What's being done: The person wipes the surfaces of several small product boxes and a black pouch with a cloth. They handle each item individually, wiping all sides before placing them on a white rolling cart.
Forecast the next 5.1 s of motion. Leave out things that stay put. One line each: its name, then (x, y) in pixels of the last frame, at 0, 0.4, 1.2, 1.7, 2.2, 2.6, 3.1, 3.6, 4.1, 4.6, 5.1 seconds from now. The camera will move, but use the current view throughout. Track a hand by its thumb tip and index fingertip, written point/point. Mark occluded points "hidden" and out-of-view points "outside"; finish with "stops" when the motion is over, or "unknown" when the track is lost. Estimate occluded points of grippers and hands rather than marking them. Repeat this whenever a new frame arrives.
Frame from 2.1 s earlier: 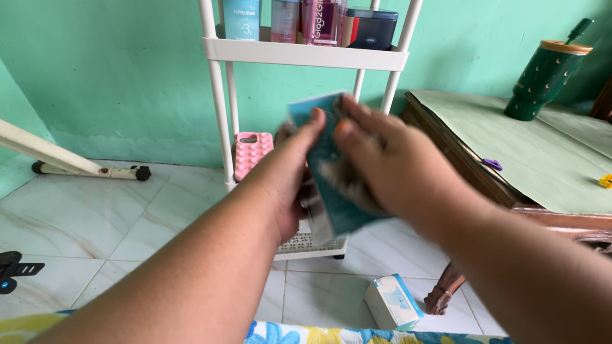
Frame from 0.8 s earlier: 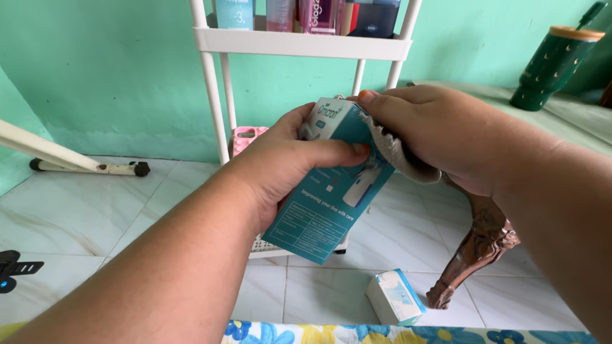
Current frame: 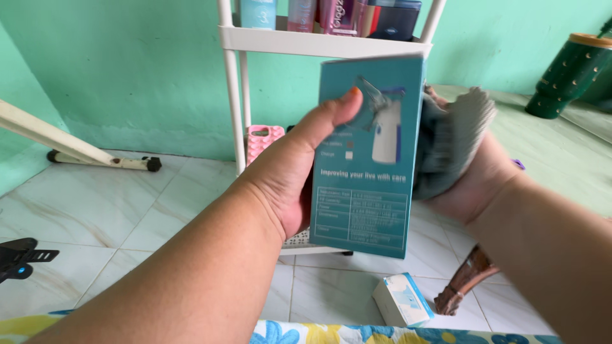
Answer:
teal mesh nebulizer box: (368, 156) (355, 165) (345, 147) (301, 144) (298, 147) (347, 196) (326, 202) (299, 181) (310, 175) (312, 168) (302, 198)
gray cleaning cloth: (451, 143) (399, 147) (407, 114) (352, 153) (367, 134) (350, 173) (331, 203) (326, 243) (351, 239) (389, 190) (365, 230)
left hand: (350, 104)/(380, 125) (355, 110)/(299, 97) (311, 85)/(344, 109) (249, 133)/(284, 139) (261, 125)/(268, 159) (323, 118)/(285, 136) (317, 132)/(300, 143) (295, 113)/(309, 118) (296, 121)/(300, 131) (260, 109)/(278, 129) (298, 172)/(245, 167)
right hand: (427, 89)/(386, 100) (409, 106)/(387, 113) (387, 89)/(360, 99) (357, 124)/(367, 109) (374, 105)/(365, 99) (334, 128)/(324, 94) (325, 160)/(317, 121) (316, 189)/(313, 145) (328, 185)/(319, 137) (364, 142)/(345, 154) (344, 210)/(346, 212)

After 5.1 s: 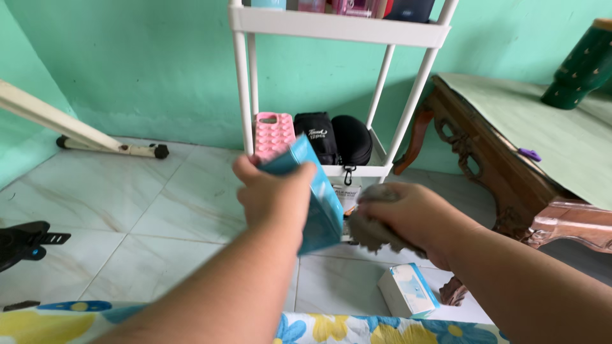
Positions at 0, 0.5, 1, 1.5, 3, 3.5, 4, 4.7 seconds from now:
teal mesh nebulizer box: (314, 196) (323, 205) (316, 202) (288, 196) stops
gray cleaning cloth: (378, 227) (341, 231) (344, 220) (359, 242) (402, 214) (351, 171) (346, 171) (342, 176)
small white and blue box: (407, 290) (407, 290) (407, 290) (407, 290) (376, 247) (329, 168) (323, 160) (345, 147)
left hand: (307, 167)/(250, 162) (320, 201)/(310, 214) (308, 201)/(302, 204) (274, 199)/(270, 204) (371, 225)/(344, 200) (338, 115)/(347, 148) (295, 83)/(332, 116) (316, 59)/(352, 73)
right hand: (356, 206)/(358, 208) (326, 247)/(347, 209) (332, 233)/(335, 184) (349, 248)/(353, 219) (393, 226)/(379, 209) (354, 159)/(361, 129) (348, 159)/(336, 101) (350, 144)/(339, 104)

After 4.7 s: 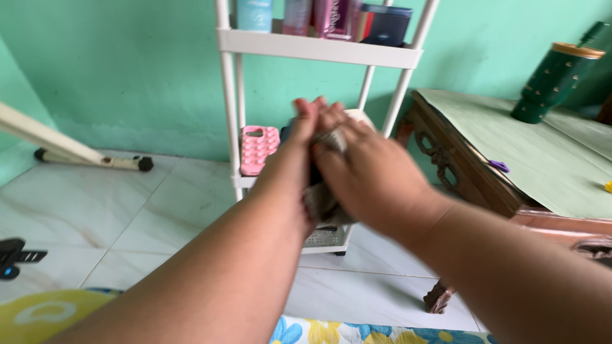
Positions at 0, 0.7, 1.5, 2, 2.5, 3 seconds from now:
gray cleaning cloth: (325, 182) (426, 155) (386, 168) (385, 186) (349, 249) (337, 243)
small white and blue box: (330, 158) (366, 193) (347, 170) (315, 178) (324, 226) (322, 231)
left hand: (303, 84)/(335, 94) (382, 145)/(371, 149) (316, 113)/(356, 143) (281, 139)/(308, 163) (301, 212)/(312, 245) (285, 229)/(281, 214)
right hand: (332, 154)/(324, 120) (401, 114)/(386, 121) (367, 125)/(353, 129) (370, 163)/(365, 166) (327, 254)/(344, 209) (335, 249)/(332, 216)

